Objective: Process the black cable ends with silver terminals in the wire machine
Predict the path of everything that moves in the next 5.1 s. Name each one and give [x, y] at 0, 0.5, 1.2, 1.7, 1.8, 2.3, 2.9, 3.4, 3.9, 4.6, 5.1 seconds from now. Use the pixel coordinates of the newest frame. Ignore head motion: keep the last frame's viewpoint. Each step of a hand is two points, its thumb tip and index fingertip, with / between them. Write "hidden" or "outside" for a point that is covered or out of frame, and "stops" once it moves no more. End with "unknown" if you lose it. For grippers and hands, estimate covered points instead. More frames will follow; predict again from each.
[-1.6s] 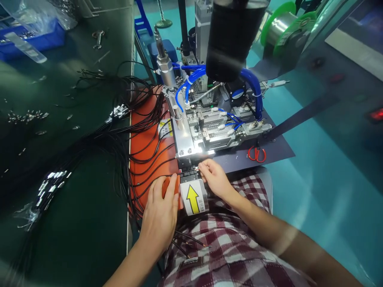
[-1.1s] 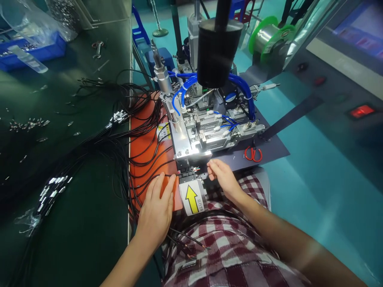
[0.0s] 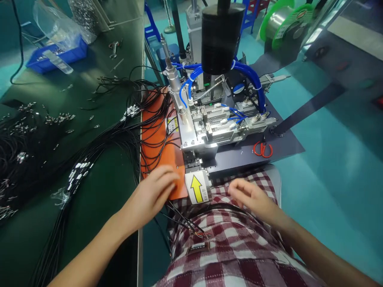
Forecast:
black cable with stripped wire ends: [175, 209] [181, 179] [200, 170] [201, 170] [202, 170] [202, 174] [204, 171] [202, 171] [203, 173] [200, 171] [198, 167]
left hand: [174, 184]/[184, 179] [170, 185]/[174, 185] [203, 170]/[206, 171] [204, 173]/[206, 175] [204, 174]/[207, 175] [205, 179]/[208, 181] [207, 175]/[208, 177] [204, 173]/[206, 172] [202, 177]/[206, 180] [198, 174]/[201, 177] [200, 166]/[197, 168]
right hand: [228, 190]/[232, 197] [219, 170]/[205, 177] [210, 161]/[214, 171] [205, 166]/[209, 170] [204, 168]/[209, 170] [207, 171]/[207, 175] [209, 169]/[208, 172] [210, 176]/[206, 175] [211, 173]/[211, 178] [206, 173]/[208, 181] [200, 168]/[202, 173]

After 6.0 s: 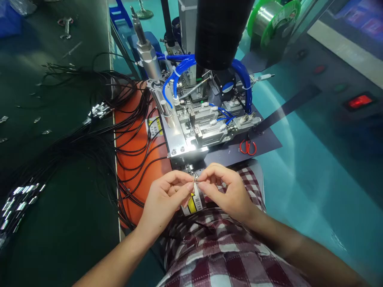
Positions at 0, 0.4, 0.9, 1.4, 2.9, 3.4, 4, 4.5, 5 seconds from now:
black cable with stripped wire ends: [193, 182] [196, 190] [194, 190] [193, 184] stops
left hand: [196, 184]/[194, 184] [200, 189]/[190, 180] [200, 192]/[195, 195] [198, 183]/[195, 182] [195, 180]/[190, 188] [195, 180]/[190, 187] [194, 180]/[190, 186] [194, 181]/[191, 187] [195, 183]/[191, 188]
right hand: [200, 184]/[201, 183] [197, 184]/[200, 188] [195, 184]/[196, 188] [197, 182]/[199, 187] [195, 185]/[198, 192] [197, 174]/[198, 180] [198, 179]/[197, 182] [196, 178]/[196, 181] [195, 178]/[195, 180]

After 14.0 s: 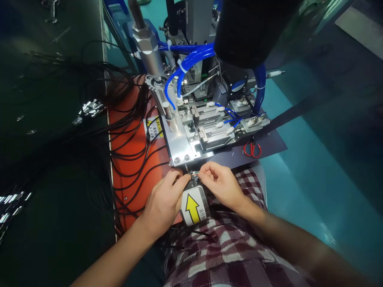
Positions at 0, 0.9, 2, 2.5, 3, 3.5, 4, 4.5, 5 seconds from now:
black cable with stripped wire ends: [190, 175] [190, 175] [181, 181] [186, 177] [190, 174] [179, 180] [160, 178] hidden hidden
black cable with stripped wire ends: hidden hidden hidden hidden hidden hidden hidden [170, 249] [190, 211]
left hand: [184, 184]/[191, 177] [178, 184]/[191, 176] [167, 209]/[169, 187] [178, 200]/[182, 179] [188, 188]/[195, 177] [164, 209]/[166, 187] [160, 201]/[159, 179] [162, 242]/[169, 241] [187, 223]/[188, 215]
right hand: [200, 174]/[201, 177] [196, 168]/[200, 176] [196, 172]/[199, 177] [195, 170]/[199, 177] [196, 169]/[199, 176] [196, 171]/[199, 177] [222, 164]/[215, 171] [217, 247]/[215, 246] [217, 221]/[213, 227]

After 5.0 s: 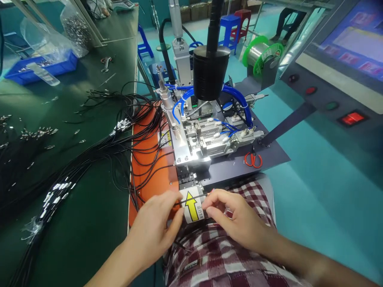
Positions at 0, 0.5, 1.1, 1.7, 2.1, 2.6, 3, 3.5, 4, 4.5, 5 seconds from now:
black cable with stripped wire ends: [187, 199] [194, 189] [197, 187] stops
left hand: [184, 208]/[186, 204] [196, 196]/[201, 194] [199, 189]/[198, 195] [198, 189]/[201, 193] [199, 191]/[197, 195] [202, 189]/[197, 195] [202, 187]/[196, 193] [203, 188]/[196, 192] [199, 186]/[202, 189] [199, 188]/[194, 192] [199, 187]/[197, 189]
right hand: [208, 208]/[204, 213] [202, 186]/[203, 190] [203, 180]/[201, 182] [202, 179]/[198, 180] [203, 183]/[205, 186] [200, 186]/[203, 190] [204, 189]/[199, 184] [205, 193]/[202, 193] [205, 186]/[204, 190] [204, 188]/[203, 193] [201, 187]/[204, 192]

